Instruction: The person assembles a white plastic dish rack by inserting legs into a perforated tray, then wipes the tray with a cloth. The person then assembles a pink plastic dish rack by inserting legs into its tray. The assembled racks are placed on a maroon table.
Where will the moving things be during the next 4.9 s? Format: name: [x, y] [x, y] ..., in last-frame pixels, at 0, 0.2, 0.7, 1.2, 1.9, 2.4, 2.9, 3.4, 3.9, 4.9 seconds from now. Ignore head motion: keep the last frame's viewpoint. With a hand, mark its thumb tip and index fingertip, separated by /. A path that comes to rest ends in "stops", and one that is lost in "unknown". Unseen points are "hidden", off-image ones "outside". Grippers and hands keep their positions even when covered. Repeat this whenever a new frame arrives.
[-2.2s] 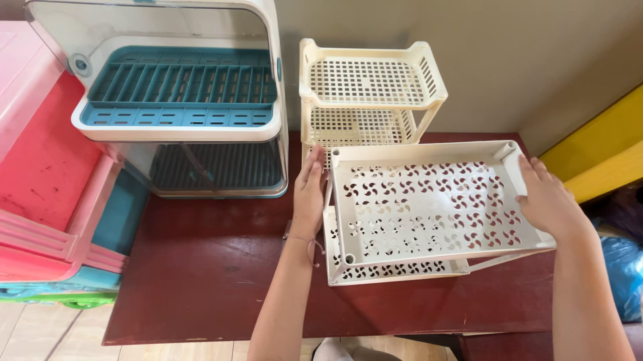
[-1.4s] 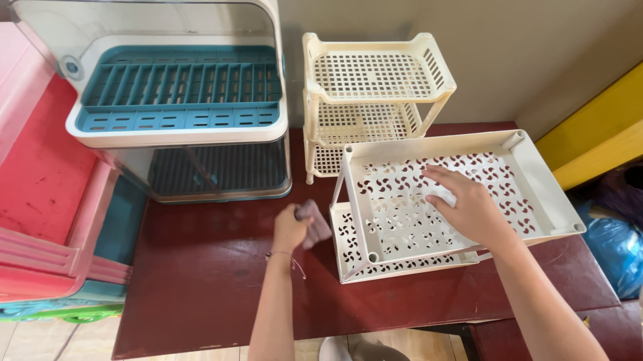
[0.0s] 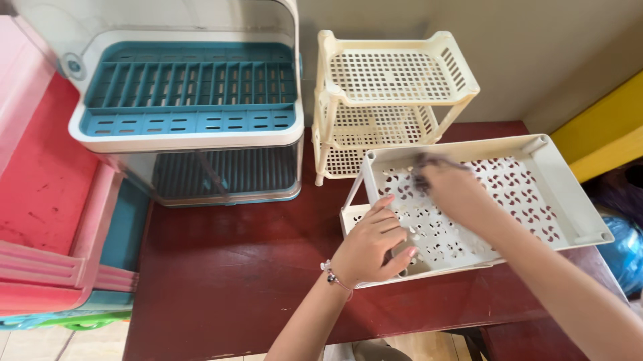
white two-tier rack with pinwheel holes: [474, 208] [471, 209] [467, 205] [467, 204] [467, 205] [459, 207] [464, 209] [460, 208] [462, 206] [472, 212]
mauve cloth: [430, 170] [395, 173] [394, 170] [400, 185] [412, 173] [509, 166] [415, 196] [428, 214] [538, 216] [425, 242]
left hand: [412, 250]/[395, 250] [409, 251]/[394, 250] [402, 246]/[393, 248] [400, 250]/[396, 248] [395, 254]/[394, 251] [393, 255]/[390, 251] [392, 257]/[388, 253] [394, 254]/[392, 249] [397, 254]/[394, 250] [401, 257]/[400, 251]
right hand: [432, 184]/[427, 174] [392, 194]/[385, 171] [397, 201]/[387, 190] [411, 209]/[384, 186] [412, 192]/[398, 180] [521, 182]/[505, 164] [432, 222]/[404, 208] [448, 246]/[427, 232] [561, 238]/[537, 220] [438, 256]/[421, 238]

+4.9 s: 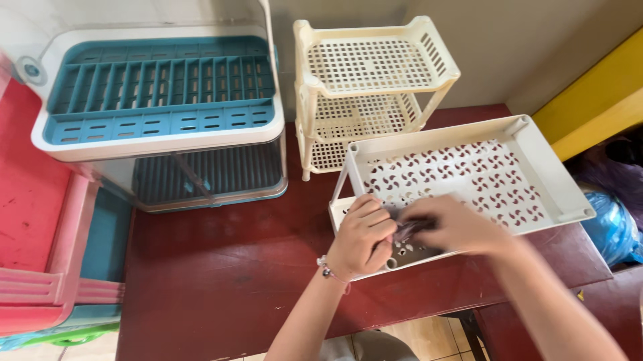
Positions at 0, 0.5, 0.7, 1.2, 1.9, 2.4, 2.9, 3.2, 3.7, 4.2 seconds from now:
white two-tier rack with pinwheel holes: [454, 193] [455, 199] [463, 198] [463, 198] [460, 202] [466, 199] [462, 194] [461, 193] [444, 194] [442, 193]
mauve cloth: [412, 226] [511, 204] [419, 236] [496, 214] [495, 215] [400, 239] [394, 227] [373, 167] [355, 165] [363, 192]
left hand: [387, 243]/[386, 237] [377, 240]/[385, 235] [378, 239]/[391, 224] [377, 240]/[390, 226] [369, 241]/[386, 228] [423, 259]/[381, 211] [412, 263]/[397, 254] [401, 265]/[402, 265] [385, 263]/[389, 259] [380, 267]/[388, 258]
right hand: [425, 238]/[408, 221] [526, 209]/[507, 196] [439, 244]/[418, 241] [518, 221]/[488, 220] [519, 221]/[496, 220] [407, 243]/[390, 231] [413, 243]/[388, 234] [379, 184]/[364, 165] [361, 181]/[351, 165] [375, 209]/[368, 200]

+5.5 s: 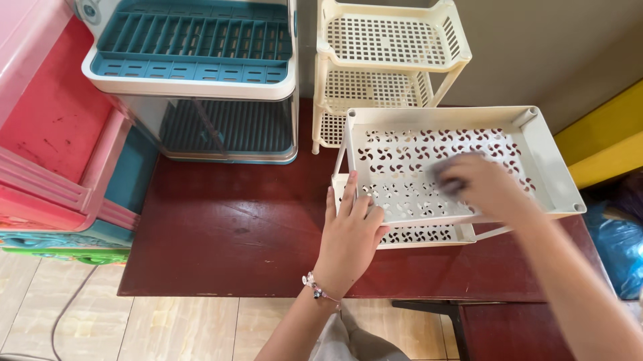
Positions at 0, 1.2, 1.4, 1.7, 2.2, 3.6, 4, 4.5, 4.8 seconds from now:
white two-tier rack with pinwheel holes: [450, 172] [463, 167] [459, 165] [448, 163] [455, 161] [447, 167] [456, 168] stops
mauve cloth: [447, 178] [383, 126] [423, 131] [498, 127] [455, 130] [509, 188] [501, 174] [413, 158] [506, 140]
left hand: [388, 228]/[378, 216] [418, 225]/[415, 218] [429, 220]/[413, 219] [426, 217]/[411, 220] [430, 216]/[413, 218] [432, 221]/[412, 219] [434, 224]/[415, 219] [433, 227]/[416, 223] [419, 223]/[416, 228]
right hand: [462, 192]/[447, 178] [384, 148]/[367, 136] [434, 150]/[420, 136] [506, 141]/[495, 128] [464, 143]/[454, 127] [519, 202]/[506, 183] [518, 185]/[498, 166] [429, 180]/[411, 167] [519, 152]/[505, 138]

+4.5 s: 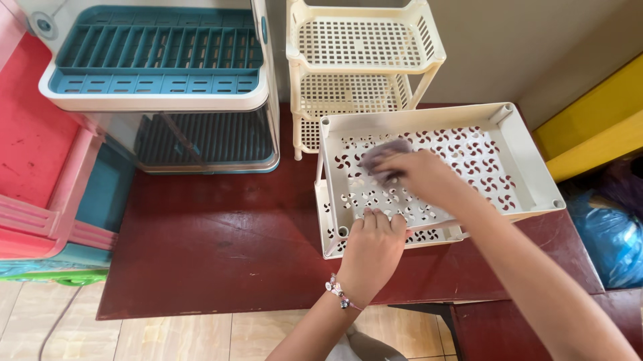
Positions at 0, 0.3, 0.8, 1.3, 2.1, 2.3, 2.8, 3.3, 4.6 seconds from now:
mauve cloth: [385, 160] [477, 135] [349, 135] [475, 130] [482, 153] [420, 164] [439, 168] [371, 184] [372, 201]
left hand: [407, 232]/[389, 229] [393, 228]/[391, 234] [401, 231]/[395, 227] [394, 226]/[390, 229] [406, 226]/[390, 223] [416, 235]/[396, 226] [393, 230]/[400, 217] [391, 229]/[391, 218] [378, 229]/[348, 189]
right hand: [402, 182]/[384, 170] [490, 146]/[475, 133] [357, 150]/[340, 142] [488, 139]/[476, 125] [495, 162]/[482, 146] [431, 171]/[414, 158] [450, 181]/[436, 164] [381, 205]/[364, 186] [389, 216]/[376, 205]

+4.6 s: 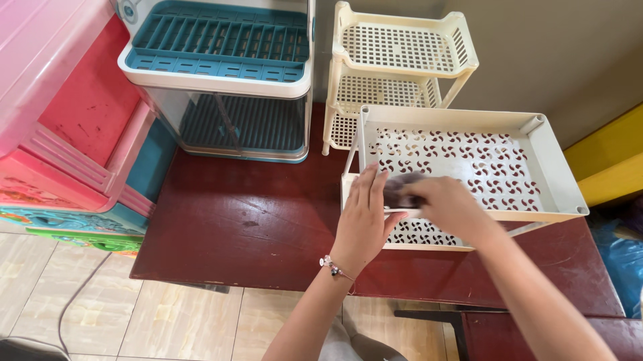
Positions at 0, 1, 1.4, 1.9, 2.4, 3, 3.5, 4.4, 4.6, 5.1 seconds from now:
mauve cloth: [402, 190] [414, 176] [497, 162] [409, 138] [456, 128] [477, 139] [398, 161] [419, 199] [440, 210] [429, 209]
left hand: [407, 213]/[384, 171] [403, 213]/[383, 177] [402, 212]/[383, 201] [402, 211]/[382, 205] [398, 211]/[378, 205] [399, 211]/[378, 205] [399, 211]/[380, 202] [381, 205]/[381, 200] [386, 204]/[379, 206] [382, 204]/[375, 204]
right hand: [416, 205]/[405, 193] [440, 195]/[415, 185] [513, 172]/[502, 160] [412, 161]/[402, 143] [461, 143]/[449, 133] [495, 159]/[476, 144] [406, 187]/[392, 175] [422, 232]/[411, 222] [427, 230]/[424, 224] [416, 227]/[415, 216]

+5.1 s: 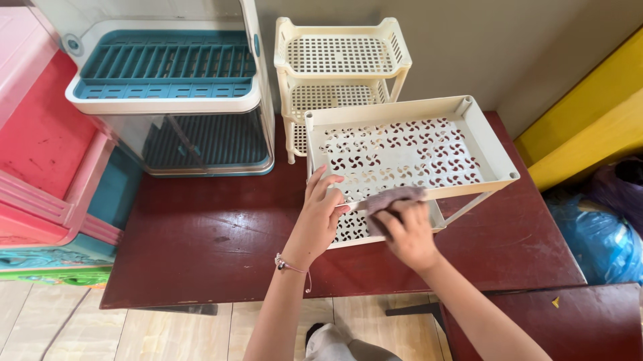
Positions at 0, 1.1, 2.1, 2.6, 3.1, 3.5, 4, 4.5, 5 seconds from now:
white two-tier rack with pinwheel holes: [402, 162] [406, 157] [402, 157] [398, 154] [391, 157] [386, 158] [347, 167] [290, 172] [267, 170]
mauve cloth: [392, 206] [435, 188] [530, 160] [511, 173] [454, 234] [443, 243] [433, 252] stops
left hand: [346, 206]/[339, 206] [402, 220]/[405, 190] [401, 213]/[408, 187] [394, 212]/[404, 182] [381, 207]/[394, 181] [363, 206]/[373, 194] [317, 216]/[329, 202] [263, 227]/[273, 213] [238, 225]/[247, 212]
right hand: [386, 225]/[382, 214] [430, 208]/[426, 187] [518, 168]/[521, 147] [495, 184]/[511, 162] [463, 227]/[457, 220] [453, 237]/[448, 230] [447, 201]/[442, 195] [399, 131]/[405, 112] [391, 104]/[411, 85]

